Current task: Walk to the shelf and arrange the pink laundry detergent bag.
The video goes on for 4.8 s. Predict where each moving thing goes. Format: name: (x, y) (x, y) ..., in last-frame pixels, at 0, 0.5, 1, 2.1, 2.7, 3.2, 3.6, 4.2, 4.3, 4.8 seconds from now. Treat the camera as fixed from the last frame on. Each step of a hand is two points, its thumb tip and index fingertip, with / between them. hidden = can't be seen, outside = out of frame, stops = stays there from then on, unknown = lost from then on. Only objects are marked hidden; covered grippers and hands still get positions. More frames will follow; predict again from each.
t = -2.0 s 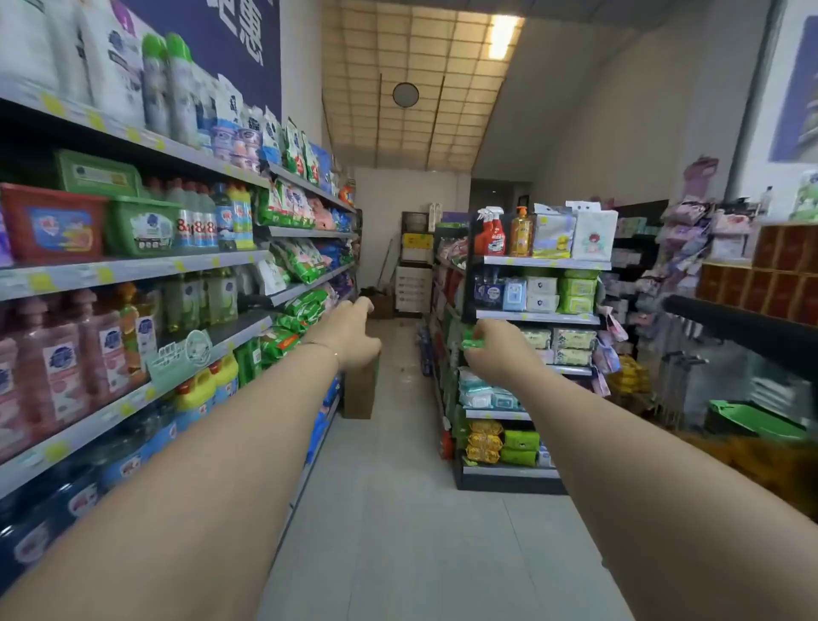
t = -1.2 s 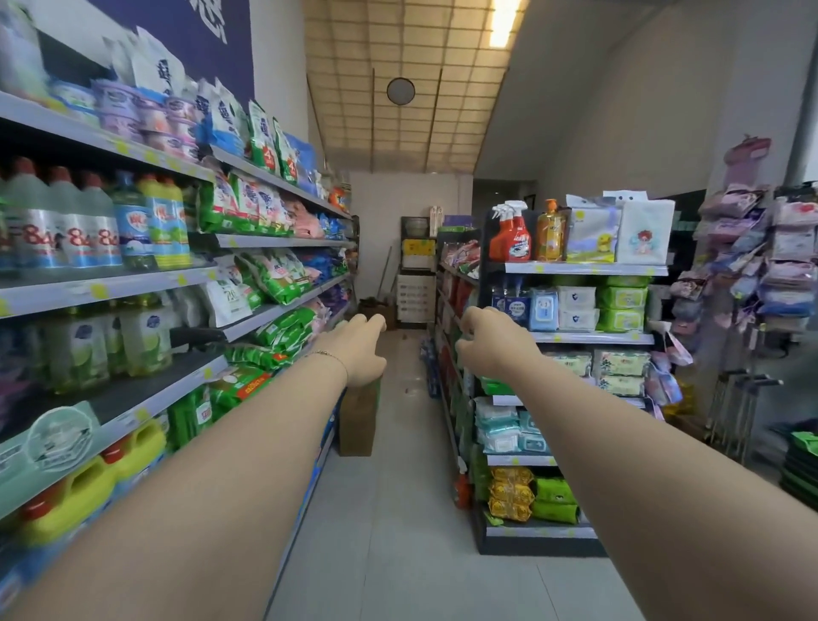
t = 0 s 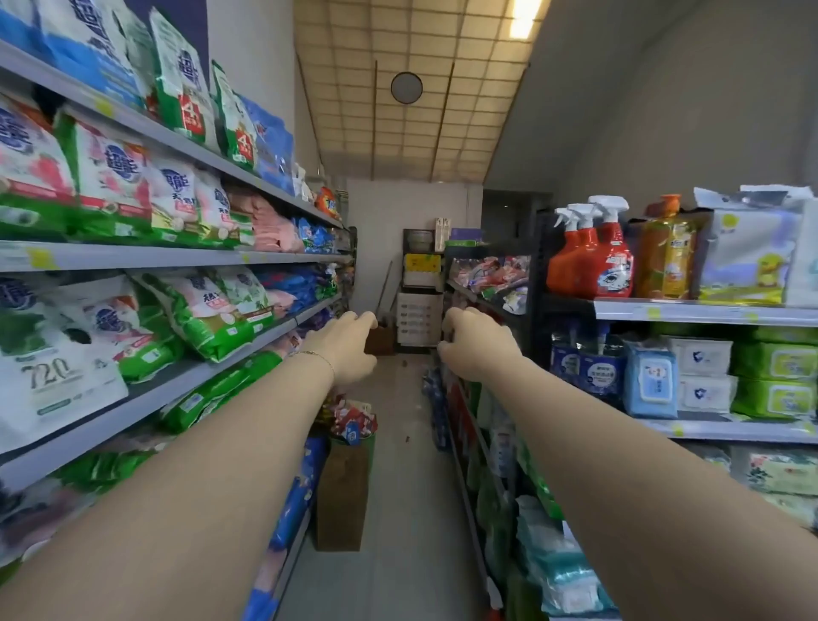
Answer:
left hand: (376, 356)/(377, 328) (374, 336)/(376, 315) (405, 308)/(406, 294) (398, 299)/(399, 291) (423, 289)/(423, 283) (419, 291)/(419, 285) (414, 282)/(415, 277) (419, 287)/(420, 283) (422, 284)/(423, 280) (432, 285)/(433, 282)
right hand: (438, 340)/(444, 327) (418, 323)/(422, 313) (433, 302)/(434, 294) (419, 285)/(421, 281) (440, 281)/(442, 279) (436, 283)/(437, 280) (431, 277)/(432, 276) (437, 279)/(438, 277) (439, 276)/(440, 275) (447, 274)/(449, 274)

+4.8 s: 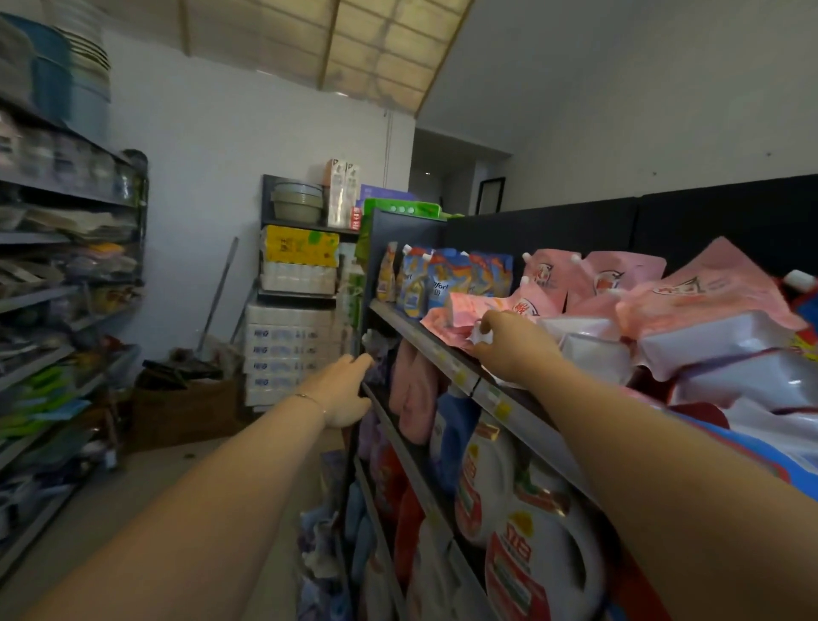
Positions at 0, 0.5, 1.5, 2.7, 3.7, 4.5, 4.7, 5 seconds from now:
pink detergent pouch: (492, 311) (492, 311) (475, 305) (452, 289) (448, 266) (409, 261) (391, 263) (391, 263)
left hand: (375, 397)/(375, 373) (378, 344)/(381, 331) (471, 288)/(472, 291) (490, 279)/(488, 281) (492, 289)/(482, 291) (481, 302)/(479, 301) (475, 320)/(473, 317) (438, 335)/(450, 327)
right hand: (478, 338)/(483, 330) (451, 311)/(457, 302) (490, 312)/(506, 316) (485, 295)/(501, 308) (496, 304)/(508, 299) (470, 313)/(489, 316) (458, 330)/(475, 325) (465, 340)/(476, 328)

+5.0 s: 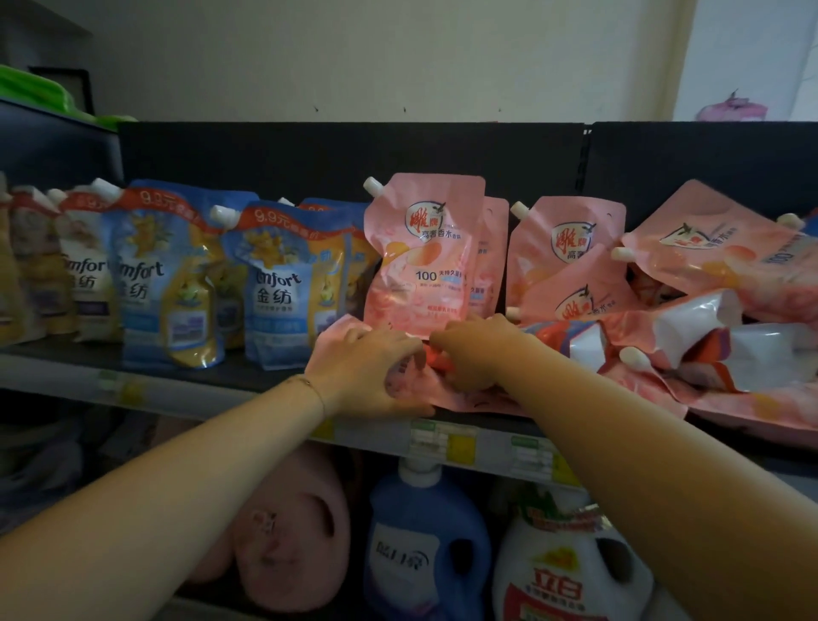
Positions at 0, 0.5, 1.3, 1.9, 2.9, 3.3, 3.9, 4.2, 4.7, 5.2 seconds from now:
pink detergent pouch: (409, 382) (401, 372) (388, 350) (419, 333) (405, 280) (366, 310) (346, 275) (345, 277) (331, 281) (331, 281)
red OMO detergent pouch: (518, 348) (521, 344) (533, 332) (527, 332) (527, 332) (527, 332) (495, 358) (497, 346) (407, 247) (398, 287)
pink detergent pouch: (560, 400) (560, 400) (560, 400) (560, 400) (560, 400) (560, 400) (560, 400) (560, 400) (560, 400) (543, 388)
left hand: (442, 401)/(416, 366) (465, 401)/(457, 384) (456, 379)/(451, 381) (416, 278)/(411, 289) (401, 200)/(380, 207) (389, 300)/(355, 263) (360, 306)/(360, 282) (405, 351)/(396, 349) (447, 336)/(395, 254) (424, 352)/(413, 309)
right hand: (449, 379)/(435, 348) (454, 351)/(439, 340) (449, 358)/(441, 336) (483, 227)/(452, 280) (438, 187)/(440, 191) (399, 211)/(393, 222) (441, 375)/(460, 351) (450, 313)/(475, 325) (433, 226)/(416, 225) (460, 384)/(467, 357)

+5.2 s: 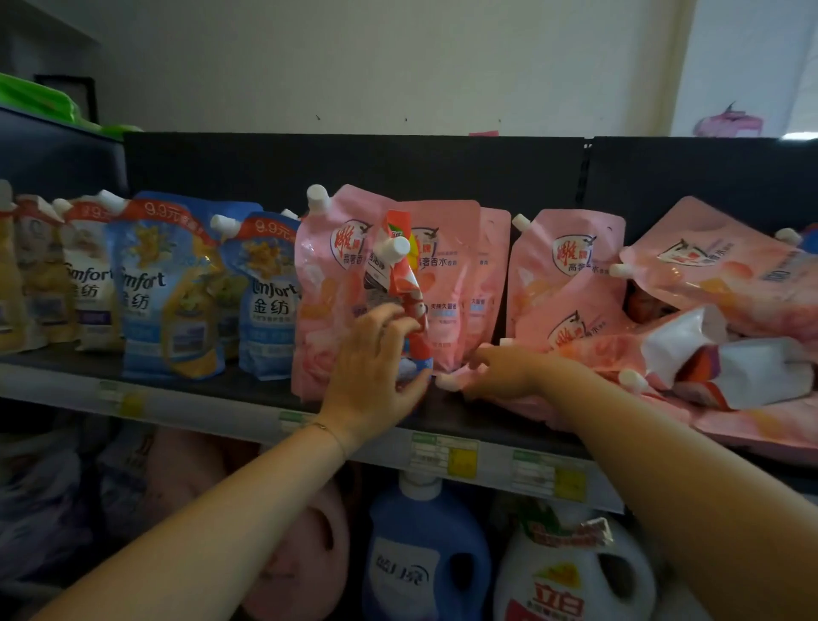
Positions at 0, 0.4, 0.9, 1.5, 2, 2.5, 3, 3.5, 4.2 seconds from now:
pink detergent pouch: (543, 399) (586, 390) (494, 282) (476, 311) stops
pink detergent pouch: (592, 335) (592, 335) (592, 335) (599, 359) (592, 346) (585, 333) (557, 285) (561, 310) (577, 321)
pink detergent pouch: (722, 271) (722, 271) (722, 271) (722, 271) (722, 271) (722, 271) (722, 271) outside outside
left hand: (426, 365)/(415, 322) (481, 399)/(471, 389) (534, 361)/(489, 280) (544, 366)/(566, 347) unknown
right hand: (461, 397)/(468, 369) (494, 354)/(487, 353) (524, 193)/(524, 175) (561, 316)/(560, 315) unknown

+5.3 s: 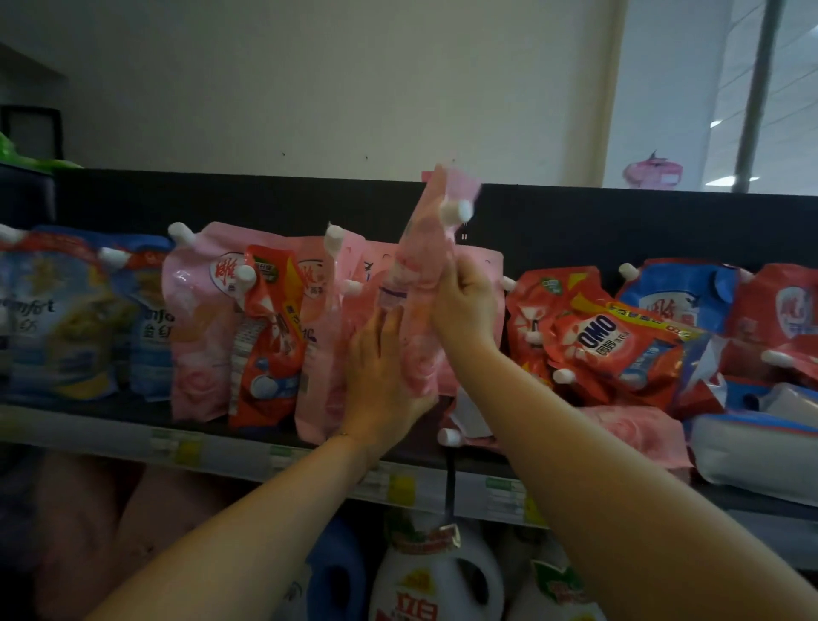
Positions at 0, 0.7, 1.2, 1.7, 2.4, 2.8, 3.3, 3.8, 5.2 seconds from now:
pink detergent pouch: (428, 282) (427, 327) (411, 330) stops
red OMO detergent pouch: (470, 412) (470, 412) (509, 390) (512, 292) (479, 329) (479, 313) (480, 388) hidden hidden
pink detergent pouch: (607, 435) (607, 435) (607, 435) (607, 435) (588, 431) (589, 418) (565, 356) (518, 337) (550, 347)
red OMO detergent pouch: (620, 348) (620, 348) (620, 348) (620, 348) (620, 348) (620, 348) (620, 348) (620, 348) (659, 381)
left hand: (447, 388)/(396, 308) (463, 380)/(458, 377) (517, 426)/(495, 365) (524, 382)/(478, 313) (494, 367)/(458, 346) (479, 362)/(464, 351) (484, 285)/(480, 315) (544, 426)/(544, 356) (656, 426)/(631, 383)
right hand: (443, 249)/(427, 281) (540, 347)/(549, 353) (523, 359)/(528, 362) (499, 295)/(498, 310) (476, 452)/(474, 429) (516, 392)/(524, 399) (578, 272)/(566, 286) (588, 268)/(566, 282) (619, 341)/(631, 352)

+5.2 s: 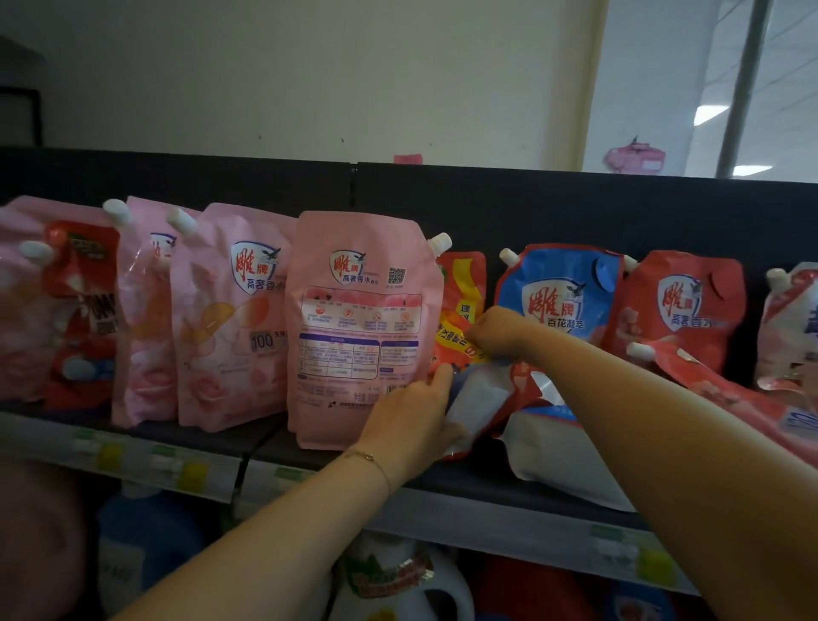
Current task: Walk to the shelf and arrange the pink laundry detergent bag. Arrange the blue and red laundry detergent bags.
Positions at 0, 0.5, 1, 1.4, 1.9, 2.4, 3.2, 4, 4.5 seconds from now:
red OMO detergent pouch: (467, 371) (460, 335) (453, 347) (463, 338) (460, 322) (454, 317) (459, 331) (488, 335) (508, 338)
red and pink detergent pouch: hidden (541, 372) (541, 372) (507, 392) (509, 386) (534, 361) (579, 300) (460, 303) (456, 341)
left hand: (470, 419)/(452, 373) (474, 442)/(453, 401) (471, 430)/(434, 412) (497, 381)/(436, 332) (480, 362)/(449, 330) (464, 360)/(449, 329) (503, 318)/(476, 318) (445, 343)/(403, 303) (432, 348)/(421, 327)
right hand: (470, 329)/(476, 341) (463, 318)/(466, 338) (460, 408)/(452, 415) (505, 359)/(492, 358) (480, 363)/(479, 353) (484, 322)/(482, 333) (645, 260)/(631, 274) (510, 311)/(499, 318) (427, 381)/(422, 365)

